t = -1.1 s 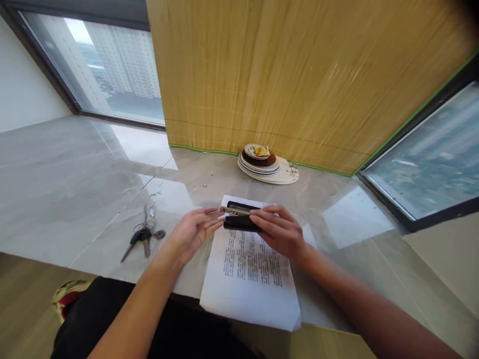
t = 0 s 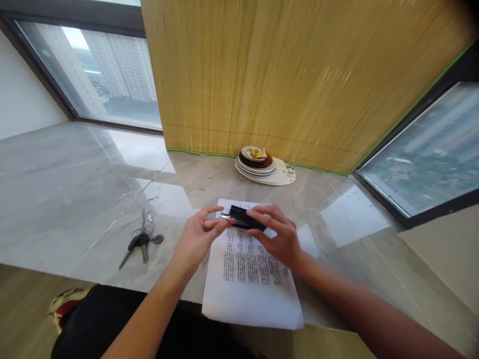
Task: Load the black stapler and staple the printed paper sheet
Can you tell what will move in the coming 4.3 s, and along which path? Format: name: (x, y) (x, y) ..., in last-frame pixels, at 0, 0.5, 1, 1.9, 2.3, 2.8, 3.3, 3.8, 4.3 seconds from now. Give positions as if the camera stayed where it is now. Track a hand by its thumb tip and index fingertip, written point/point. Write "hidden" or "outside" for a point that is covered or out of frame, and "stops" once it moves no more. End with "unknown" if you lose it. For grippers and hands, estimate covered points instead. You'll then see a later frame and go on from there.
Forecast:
left hand: (232, 220)/(226, 209) (229, 206)/(229, 204) (204, 193)/(212, 194) (229, 211)/(231, 206) (226, 213)/(232, 213) (228, 217)/(233, 217) (227, 217)/(228, 218) (220, 199)/(220, 198) (223, 203)/(219, 200)
right hand: (248, 228)/(247, 212) (270, 206)/(269, 206) (282, 195)/(283, 193) (249, 227)/(245, 211) stops

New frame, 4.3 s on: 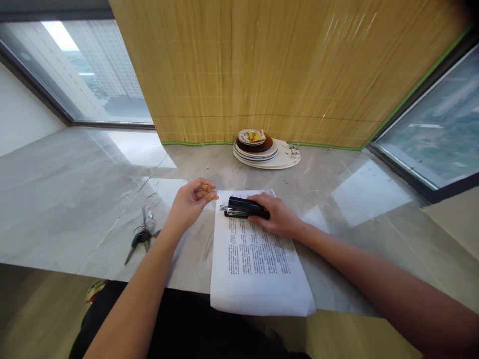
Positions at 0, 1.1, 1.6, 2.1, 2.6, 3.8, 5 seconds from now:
black stapler: (246, 207) (248, 209) (247, 208) (247, 212) (252, 208) (252, 214) (298, 239)
printed paper sheet: (257, 254) (257, 254) (257, 254) (257, 254) (257, 254) (257, 254) (232, 233)
left hand: (218, 195)/(214, 191) (229, 210)/(227, 204) (223, 211)/(224, 208) (226, 212)/(229, 210) (231, 213)/(233, 211) (235, 215)/(233, 208) (268, 267)/(276, 251)
right hand: (251, 218)/(245, 203) (251, 217)/(245, 203) (252, 217)/(246, 203) (250, 218)/(245, 208) (255, 214)/(252, 204) (252, 217)/(247, 206) (305, 242)/(291, 227)

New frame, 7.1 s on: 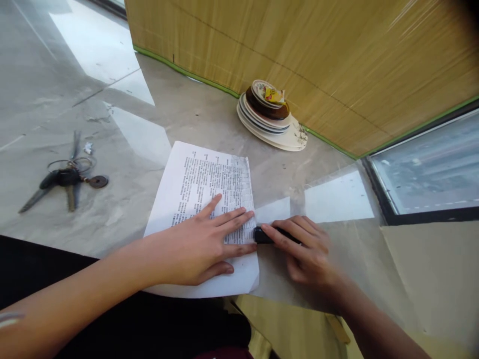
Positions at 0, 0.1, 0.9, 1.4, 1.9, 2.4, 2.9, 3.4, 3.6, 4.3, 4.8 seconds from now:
black stapler: (271, 235) (272, 236) (222, 175) (279, 197) (279, 197) (279, 197) (238, 184) (230, 181) (231, 181) (242, 175) (235, 177)
printed paper sheet: (207, 215) (207, 217) (218, 248) (281, 249) (179, 228) (207, 232) (229, 239) stops
left hand: (235, 269)/(258, 248) (235, 269)/(260, 248) (195, 172)/(205, 178) (180, 161)/(192, 172) (133, 121)/(148, 144) (152, 134)/(160, 147) (197, 194)/(205, 174) (194, 193)/(201, 168) (197, 192)/(200, 162) (180, 166)/(193, 159) (221, 180)/(225, 176)
right hand: (284, 242)/(262, 226) (287, 241)/(272, 227) (220, 181)/(215, 158) (284, 174)/(280, 161) (179, 143)/(171, 131) (210, 157)/(202, 142) (244, 198)/(242, 180) (250, 191)/(256, 189) (236, 192)/(241, 171) (242, 188)/(244, 171) (222, 213)/(223, 205)

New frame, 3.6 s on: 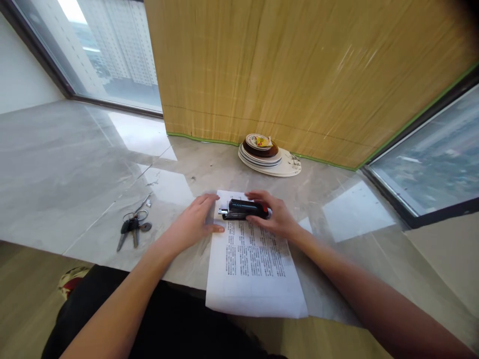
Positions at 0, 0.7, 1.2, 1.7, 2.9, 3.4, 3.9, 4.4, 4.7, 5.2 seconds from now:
left hand: (222, 221)/(221, 199) (209, 204)/(217, 198) (238, 209)/(240, 207) (213, 183)/(213, 182) (220, 202)/(227, 200) (223, 198)/(228, 195) (226, 204)/(233, 200) (226, 207)/(234, 204) (226, 207)/(232, 204) (222, 207)/(228, 210)
right hand: (250, 217)/(251, 201) (254, 213)/(252, 200) (242, 232)/(242, 225) (274, 204)/(269, 205) (249, 214)/(244, 198) (250, 213)/(245, 199) (250, 214)/(245, 199) (251, 214)/(245, 199) (251, 214)/(245, 199) (255, 215)/(249, 201)

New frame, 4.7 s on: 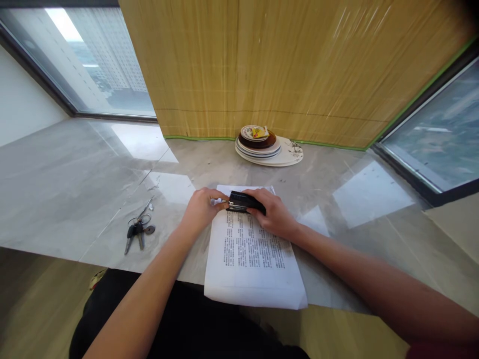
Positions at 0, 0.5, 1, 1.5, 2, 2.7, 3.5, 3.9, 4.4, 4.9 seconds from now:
black stapler: (246, 202) (252, 204) (259, 206) (324, 257) (311, 253) (308, 249) (306, 249) (257, 217) (304, 235) (304, 235)
printed paper sheet: (252, 248) (252, 248) (252, 248) (246, 235) (245, 235) (243, 236) (242, 236) (243, 247) (297, 262) (244, 253)
left hand: (225, 204)/(230, 201) (220, 205)/(226, 207) (235, 210)/(231, 203) (276, 297)/(287, 252) (290, 327)/(298, 262) (285, 318)/(297, 261) (284, 323)/(296, 260) (257, 279)/(261, 245) (216, 216)/(224, 214) (188, 199)/(194, 198)
right hand: (250, 208)/(242, 194) (254, 209)/(246, 195) (261, 213)/(253, 198) (329, 263)/(310, 246) (319, 257)/(303, 238) (321, 253)/(299, 236) (326, 254)/(297, 237) (265, 220)/(254, 200) (315, 209)/(299, 201) (228, 193)/(226, 179)

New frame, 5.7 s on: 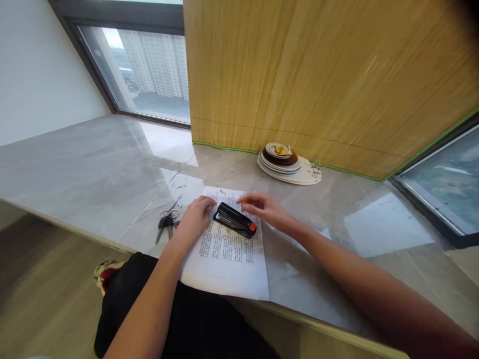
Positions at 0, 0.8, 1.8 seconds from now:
black stapler: (235, 220) (215, 213) (244, 219)
left hand: (210, 207)/(219, 206) (189, 194)/(201, 192) (179, 199)/(186, 198)
right hand: (239, 208)/(234, 205) (228, 224)/(209, 217) (216, 198)/(214, 196)

